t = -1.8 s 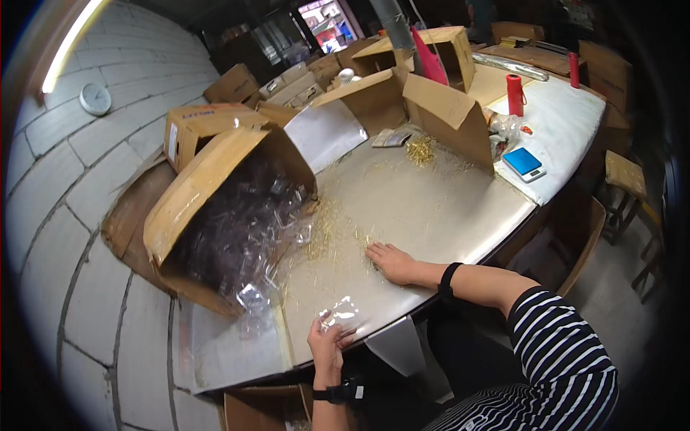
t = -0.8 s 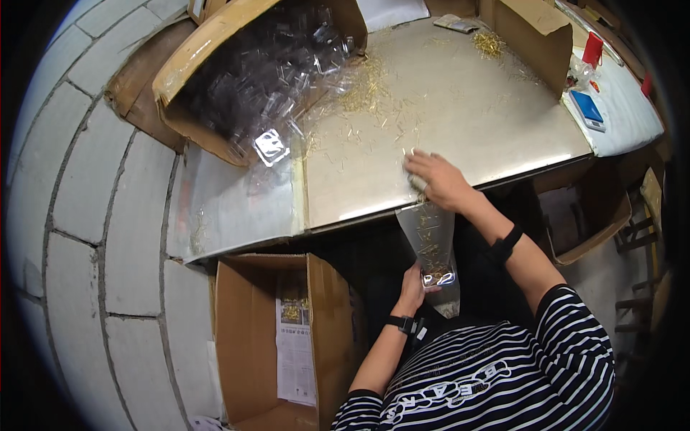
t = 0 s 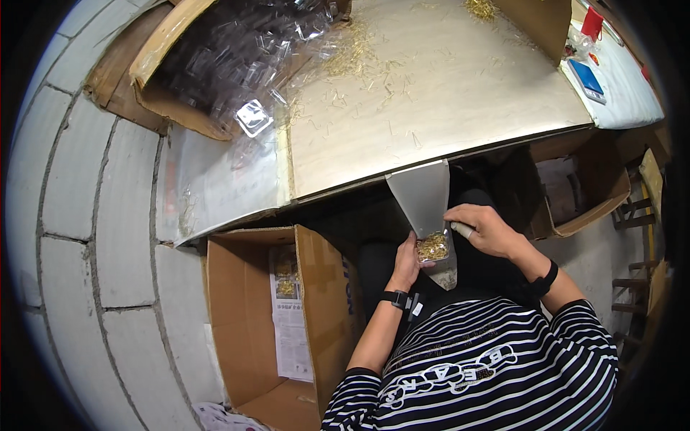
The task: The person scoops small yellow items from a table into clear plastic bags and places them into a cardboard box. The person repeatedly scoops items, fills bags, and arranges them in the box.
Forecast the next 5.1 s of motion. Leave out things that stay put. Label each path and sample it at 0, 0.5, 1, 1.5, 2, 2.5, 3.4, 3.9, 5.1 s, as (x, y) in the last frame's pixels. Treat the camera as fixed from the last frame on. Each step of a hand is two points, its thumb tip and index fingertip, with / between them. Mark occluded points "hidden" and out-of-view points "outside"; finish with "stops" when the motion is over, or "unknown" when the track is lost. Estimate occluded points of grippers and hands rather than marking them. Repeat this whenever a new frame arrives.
clear plastic case: (432, 248) (422, 252) (409, 227) (403, 224) (414, 243) (410, 247) (402, 255) (422, 251) (424, 255)
bunch of gold paper clips: (432, 248) (418, 256) (407, 229) (402, 225) (414, 244) (410, 248) (402, 257) (422, 251) (424, 256)
left hand: (413, 232)/(429, 233) (402, 242)/(415, 239) (382, 226)/(394, 214) (374, 225)/(386, 214) (398, 232)/(402, 225) (379, 232)/(403, 227) (385, 248)/(393, 242) (404, 233)/(416, 233) (411, 240)/(422, 237)
right hand: (456, 228)/(447, 217) (439, 270)/(415, 261) (436, 250)/(428, 227) (427, 244)/(425, 242) (432, 232)/(427, 218) (430, 256)/(415, 221) (431, 233)/(408, 201) (400, 146)/(390, 127) (446, 255)/(432, 233)

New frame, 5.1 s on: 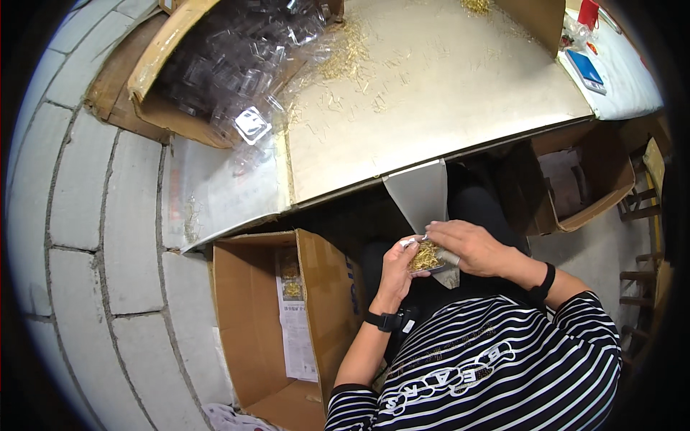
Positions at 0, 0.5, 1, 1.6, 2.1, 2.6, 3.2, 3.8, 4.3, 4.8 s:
clear plastic case: (424, 255) (419, 245) (398, 246) (257, 299) (320, 294) (317, 297) hidden hidden hidden hidden
clear plastic case: hidden hidden hidden hidden hidden hidden hidden (309, 112) (365, 249) (435, 245)
bunch of gold paper clips: (424, 256) (413, 255) (398, 246) (256, 299) (320, 294) (317, 297) hidden hidden hidden hidden
bunch of gold paper clips: (345, 58) (345, 58) (345, 58) (345, 58) (345, 58) (345, 58) (371, 82) (409, 92) (429, 114) (413, 157)
left hand: (411, 241)/(422, 238) (397, 232)/(408, 229) (366, 233)/(391, 226) (241, 300)/(252, 291) (312, 299)/(313, 296) (295, 309)/(292, 308) (332, 87)/(307, 72) (311, 96)/(308, 91) (332, 243)/(355, 237) (410, 224)/(425, 220)
right hand: (446, 255)/(431, 234) (428, 267)/(411, 242) (447, 230)/(434, 202) (438, 224)/(413, 209) (418, 242)/(394, 229) (414, 104)/(400, 87) (371, 99)/(369, 78) (407, 107)/(396, 85) (436, 93)/(444, 70) (399, 144)/(398, 126)

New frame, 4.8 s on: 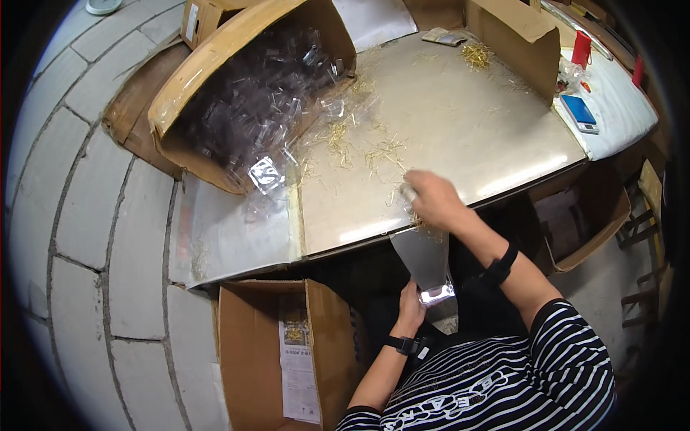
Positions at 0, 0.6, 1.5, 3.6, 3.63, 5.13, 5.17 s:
clear plastic case: (437, 294) (440, 293) (437, 295) (429, 284) (427, 285) (426, 304) (425, 305)
bunch of gold paper clips: (420, 213) (436, 282) (434, 291) (430, 291) (428, 292) (423, 307) (422, 307)
left hand: (414, 275)/(428, 271) (421, 274)/(439, 275) (416, 278)/(432, 276) (405, 271)/(422, 267) (404, 272)/(421, 268) (402, 283)/(422, 281) (401, 283)/(420, 280)
right hand: (408, 200)/(407, 182) (410, 180)/(404, 162) (402, 202)/(397, 179) (433, 312)/(419, 287) (432, 313)/(418, 288) (429, 308)/(413, 285) (428, 309)/(412, 285)

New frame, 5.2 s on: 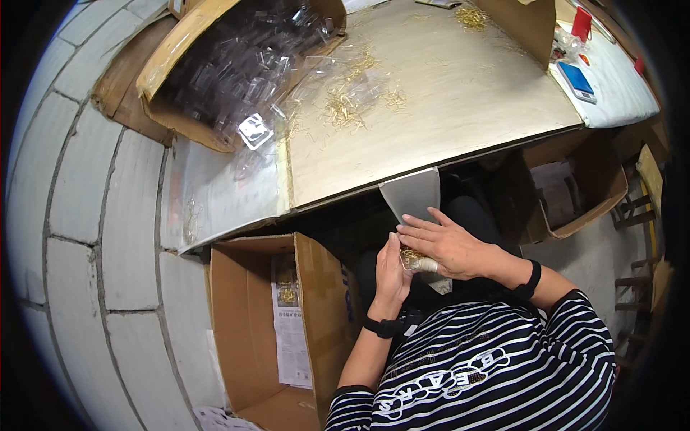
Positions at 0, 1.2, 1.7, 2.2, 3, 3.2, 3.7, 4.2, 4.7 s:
clear plastic case: (416, 259) (262, 298) (271, 301) (273, 309) (352, 327) hidden hidden hidden hidden
clear plastic case: (365, 91) (365, 91) (365, 91) (365, 91) (365, 91) (365, 91) (365, 91) (333, 105) (314, 127)
bunch of gold paper clips: (412, 258) (262, 298) (271, 301) (273, 309) (352, 327) hidden hidden hidden hidden
bunch of gold paper clips: (343, 109) (343, 109) (343, 109) (343, 109) (343, 109) (343, 109) (343, 109) (343, 109) (386, 90)
left hand: (390, 235)/(410, 232) (250, 307)/(251, 289) (278, 309)/(261, 292) (270, 314)/(265, 303) (344, 332)/(347, 334) (343, 331)/(344, 329) (259, 262)/(259, 256) (345, 101)/(334, 99) (319, 110)/(319, 111)
right hand: (418, 262)/(402, 236) (403, 255)/(378, 241) (399, 265)/(375, 256) (404, 264)/(380, 258) (415, 263)/(395, 256) (401, 225)/(385, 215) (391, 85)/(361, 75) (321, 60)/(318, 40) (403, 112)/(392, 99)

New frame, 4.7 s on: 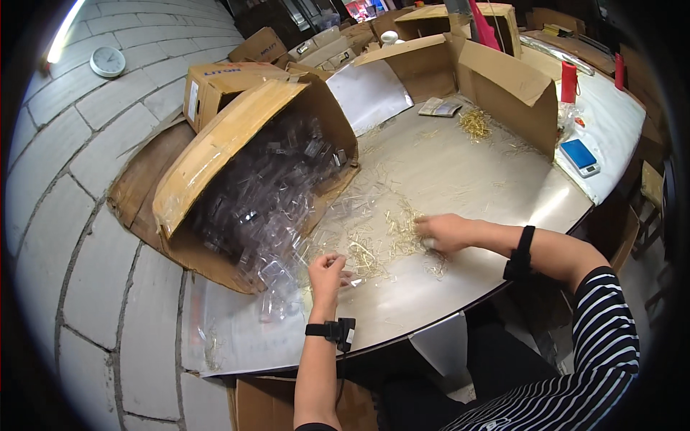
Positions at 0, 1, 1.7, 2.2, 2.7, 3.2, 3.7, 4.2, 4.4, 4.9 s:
clear plastic case: (340, 275) (400, 388) (457, 376) (454, 390) (454, 381) (461, 384) (448, 384) (461, 383) stops
bunch of gold paper clips: (408, 232) (418, 284) (456, 369) (452, 393) (454, 384) (461, 385) (444, 392) (461, 386) (462, 385) (456, 385)
left hand: (343, 257)/(343, 256) (382, 379)/(393, 370) (435, 362)/(454, 358) (436, 372)/(456, 371) (438, 373)/(450, 364) (437, 367)/(452, 361) (425, 370)/(440, 360) (443, 370)/(454, 364) (444, 370)/(455, 364) (436, 369)/(449, 362)
right hand: (425, 249)/(413, 234) (413, 284)/(410, 258) (492, 335)/(483, 321) (470, 390)/(452, 383) (469, 362)/(461, 345) (463, 370)/(458, 363) (457, 401)/(442, 382) (459, 365)/(455, 359) (462, 359)/(459, 355) (462, 366)/(457, 360)

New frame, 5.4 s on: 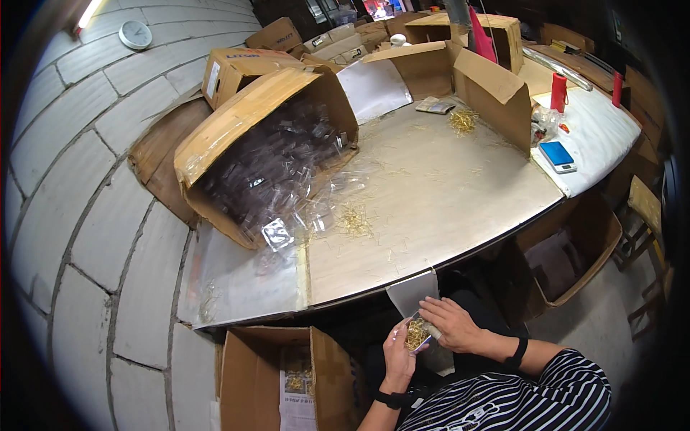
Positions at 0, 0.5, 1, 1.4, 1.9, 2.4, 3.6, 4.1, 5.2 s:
clear plastic case: (418, 334) (415, 342) (415, 340) (404, 337) (410, 338) (403, 341) (382, 356) (309, 374) (343, 415)
bunch of gold paper clips: (416, 334) (415, 339) (414, 344) (403, 338) (409, 338) (399, 343) (382, 356) (309, 374) (343, 415)
left hand: (401, 325)/(412, 320) (398, 325)/(415, 321) (393, 327)/(411, 322) (376, 330)/(395, 326) (412, 342)/(406, 327) (383, 336)/(396, 328) (352, 355)/(371, 346) (281, 371)/(299, 362) (335, 417)/(336, 416)
right hand: (428, 332)/(422, 311) (406, 348)/(399, 314) (412, 343)/(398, 311) (444, 297)/(437, 287) (427, 337)/(421, 321) (422, 364)/(405, 343) (444, 259)/(439, 256) (443, 254)/(440, 249) (435, 228)/(429, 223)

